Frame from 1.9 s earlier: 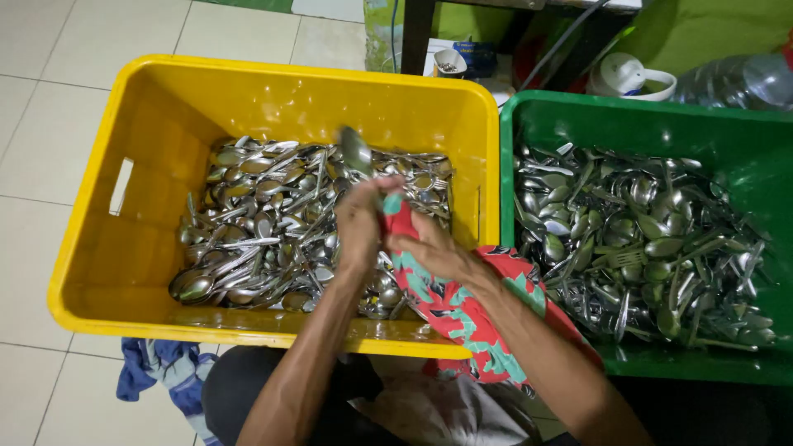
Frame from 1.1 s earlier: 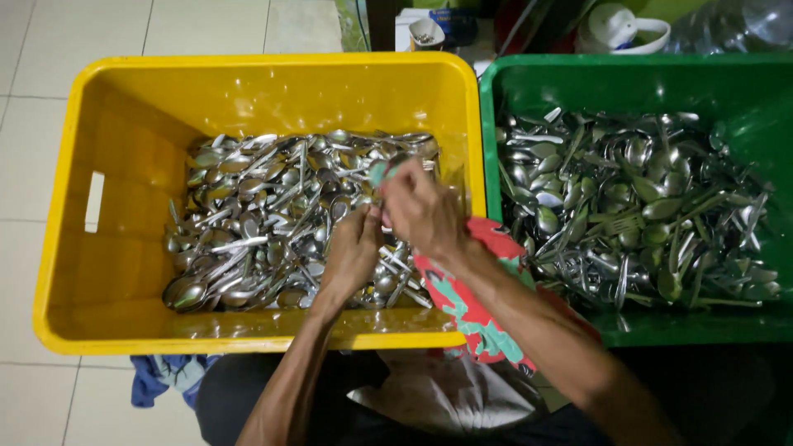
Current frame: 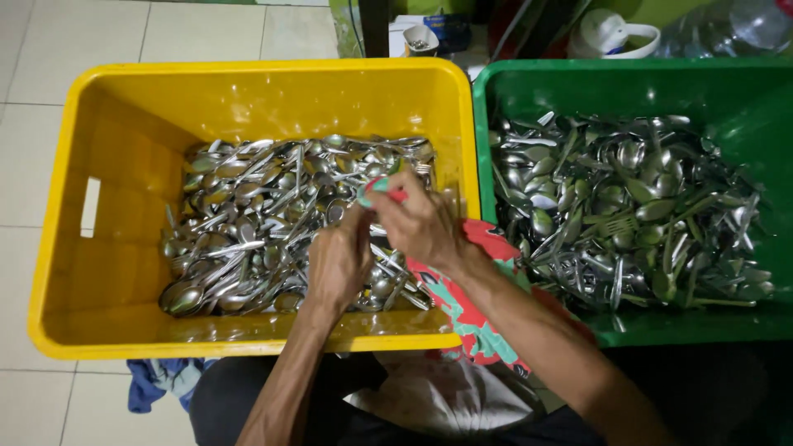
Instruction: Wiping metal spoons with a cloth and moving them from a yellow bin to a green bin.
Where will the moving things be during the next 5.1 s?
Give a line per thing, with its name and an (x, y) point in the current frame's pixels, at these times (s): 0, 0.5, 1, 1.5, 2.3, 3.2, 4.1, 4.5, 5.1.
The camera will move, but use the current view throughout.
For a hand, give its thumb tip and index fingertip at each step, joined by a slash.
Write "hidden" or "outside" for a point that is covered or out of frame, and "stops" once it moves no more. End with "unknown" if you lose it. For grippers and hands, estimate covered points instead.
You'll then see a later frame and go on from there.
red and teal patterned cloth: (473, 304) (455, 284) (460, 291) (449, 270) (449, 272) (471, 287) (461, 291) (481, 270) (457, 296)
metal spoon: (375, 198) (377, 196) (361, 175) (383, 180) (385, 177) (445, 165) (300, 181) (308, 198) (278, 167)
left hand: (365, 224)/(372, 226) (352, 216)/(359, 221) (348, 205)/(361, 208) (380, 209)/(395, 216) (385, 204)/(398, 211) (470, 238)/(438, 221) (293, 167)/(301, 147) (276, 176)/(301, 169) (285, 172)/(315, 183)
right hand: (381, 198)/(368, 192) (438, 150)/(433, 144) (389, 193)/(390, 192) (447, 152)/(436, 136) (447, 157)/(435, 149) (447, 146)/(447, 156) (381, 206)/(377, 183) (352, 234)/(336, 221) (387, 204)/(390, 207)

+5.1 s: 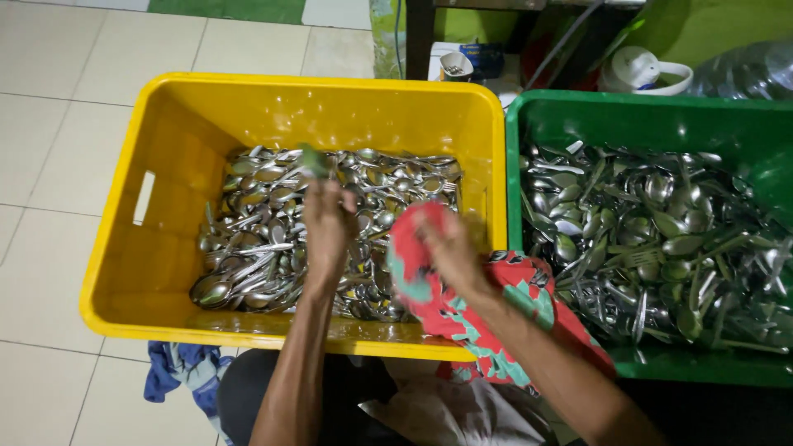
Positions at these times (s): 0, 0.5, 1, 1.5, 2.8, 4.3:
red and teal patterned cloth: (477, 310) (491, 297) (492, 306) (495, 284) (477, 306) (476, 297)
metal spoon: (317, 173) (373, 224) (422, 268) hidden (366, 207) (415, 210)
left hand: (324, 179)/(350, 191) (401, 247)/(424, 250) (400, 196)/(410, 175) (359, 190)/(393, 181) (389, 211)/(413, 209) (398, 232)/(404, 208)
right hand: (415, 215)/(417, 219) (414, 207)/(414, 171) (408, 213)/(415, 204) (399, 244)/(381, 224) (385, 244)/(389, 242) (449, 188)/(443, 179)

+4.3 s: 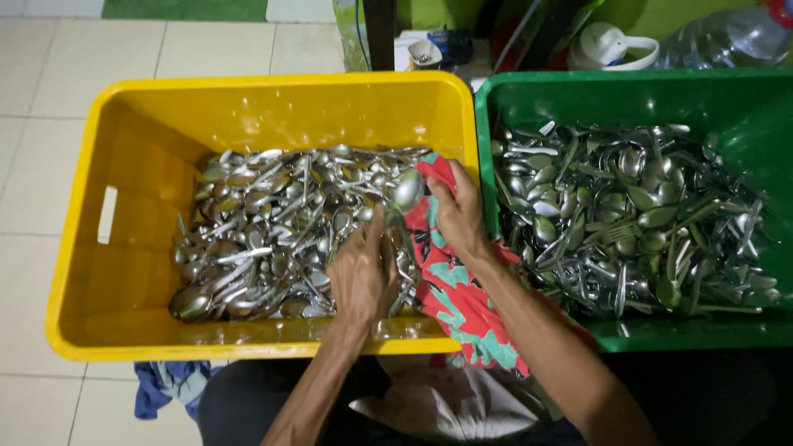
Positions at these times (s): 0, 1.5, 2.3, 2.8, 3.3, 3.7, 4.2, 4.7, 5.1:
red and teal patterned cloth: (465, 291) (465, 314) outside (496, 430) outside (514, 324) (515, 416) (493, 356) (477, 302)
left hand: (381, 231)/(386, 207) (463, 195)/(468, 162) outside outside/(470, 426) outside (443, 369)/(436, 335) (472, 435)/(467, 408) (421, 363)/(406, 343) outside
right hand: (430, 183)/(423, 174) (368, 263)/(375, 270) outside/(536, 383) outside/(542, 442) outside (541, 300)/(545, 285) outside/(574, 438) (510, 357)/(505, 307) (480, 282)/(474, 280)

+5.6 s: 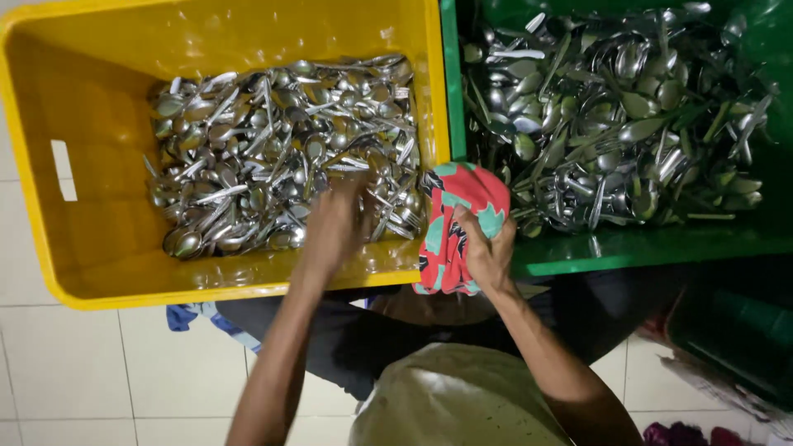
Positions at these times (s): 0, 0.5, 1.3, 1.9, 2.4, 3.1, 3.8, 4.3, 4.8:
red and teal patterned cloth: (461, 229) (455, 226) (404, 234) (428, 241) (408, 238) (411, 213) (403, 234) (389, 227) (379, 255)
metal spoon: hidden hidden hidden (350, 188) (358, 183) (349, 210) (310, 234) (327, 214) (312, 204)
left hand: (373, 209)/(374, 200) (362, 169)/(356, 161) (323, 222)/(332, 231) (313, 237)/(324, 243) (319, 240)/(329, 237) (308, 241)/(314, 255) (292, 243)/(304, 240) (319, 243)/(326, 242) (296, 223)/(310, 223)
right hand: (449, 206)/(460, 193) (451, 215)/(454, 202) (345, 215)/(342, 187) (404, 141)/(393, 121) (391, 153)/(392, 170) (434, 143)/(422, 149) (346, 240)/(314, 208) (399, 179)/(392, 178) (349, 227)/(323, 207)

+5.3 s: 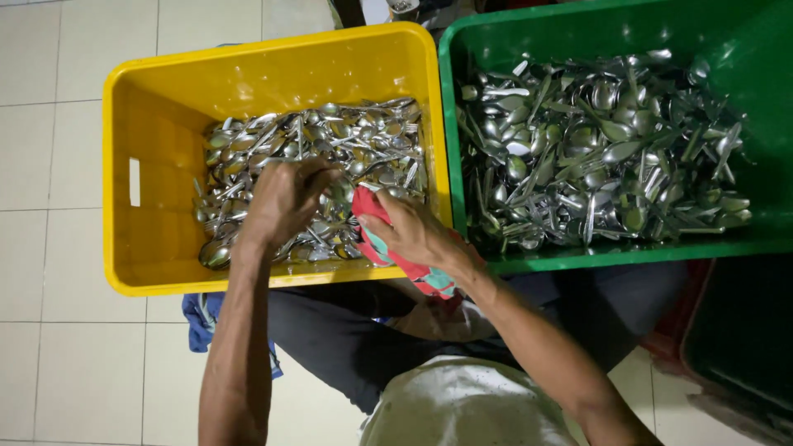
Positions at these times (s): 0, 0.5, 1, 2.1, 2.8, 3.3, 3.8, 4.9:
red and teal patterned cloth: (396, 245) (415, 238) (413, 247) (482, 248) (480, 252) (486, 253) (469, 256) (453, 269)
metal spoon: (353, 180) (377, 152) (370, 180) (382, 209) (358, 215) (374, 227) (379, 220) (372, 180)
left hand: (333, 178)/(336, 178) (353, 177)/(371, 187) (381, 198)/(393, 187) (378, 221)/(394, 239) (359, 234)/(375, 233) (373, 242)/(378, 235) (380, 254)/(377, 229) (357, 165)/(368, 160)
right hand: (369, 220)/(374, 216) (406, 196)/(407, 202) (392, 215)/(392, 222) (386, 195)/(382, 190) (386, 199)/(375, 191) (374, 204)/(367, 202) (386, 199)/(389, 193) (381, 196)/(374, 205)

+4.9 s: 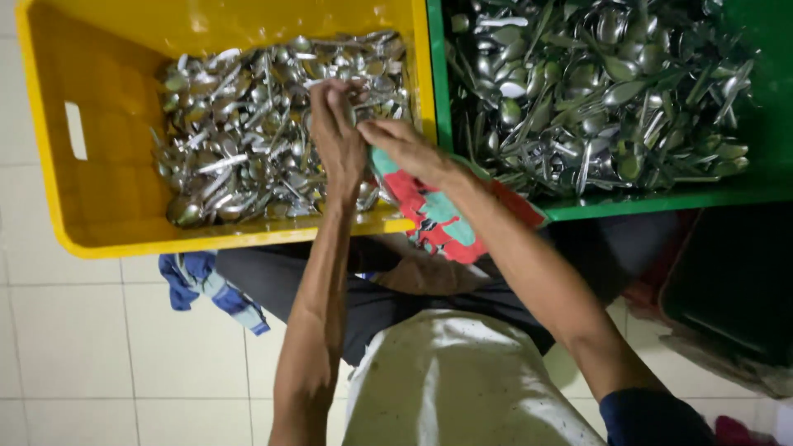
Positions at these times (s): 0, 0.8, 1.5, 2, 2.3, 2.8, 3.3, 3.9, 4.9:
red and teal patterned cloth: (444, 213) (456, 201) (479, 186) (482, 181) (483, 180) (414, 178) (421, 185) (426, 203) (414, 180)
metal spoon: (353, 111) (298, 109) hidden hidden hidden hidden hidden hidden hidden
metal spoon: hidden hidden hidden hidden hidden (336, 127) (334, 123) (357, 138) (368, 125)
left hand: (335, 92)/(348, 86) (286, 106)/(279, 96) (329, 104)/(326, 102) (341, 128)/(341, 136) (323, 109)/(323, 114) (338, 155)/(347, 160) (331, 151)/(343, 157) (354, 155)/(361, 166) (359, 153)/(375, 164)
right hand: (364, 131)/(356, 142) (412, 139)/(406, 137) (396, 172)/(404, 155) (399, 168)/(409, 156) (404, 161)/(413, 150) (393, 119)/(386, 103) (403, 87)/(398, 71) (372, 115)/(372, 111) (367, 72)/(376, 70)

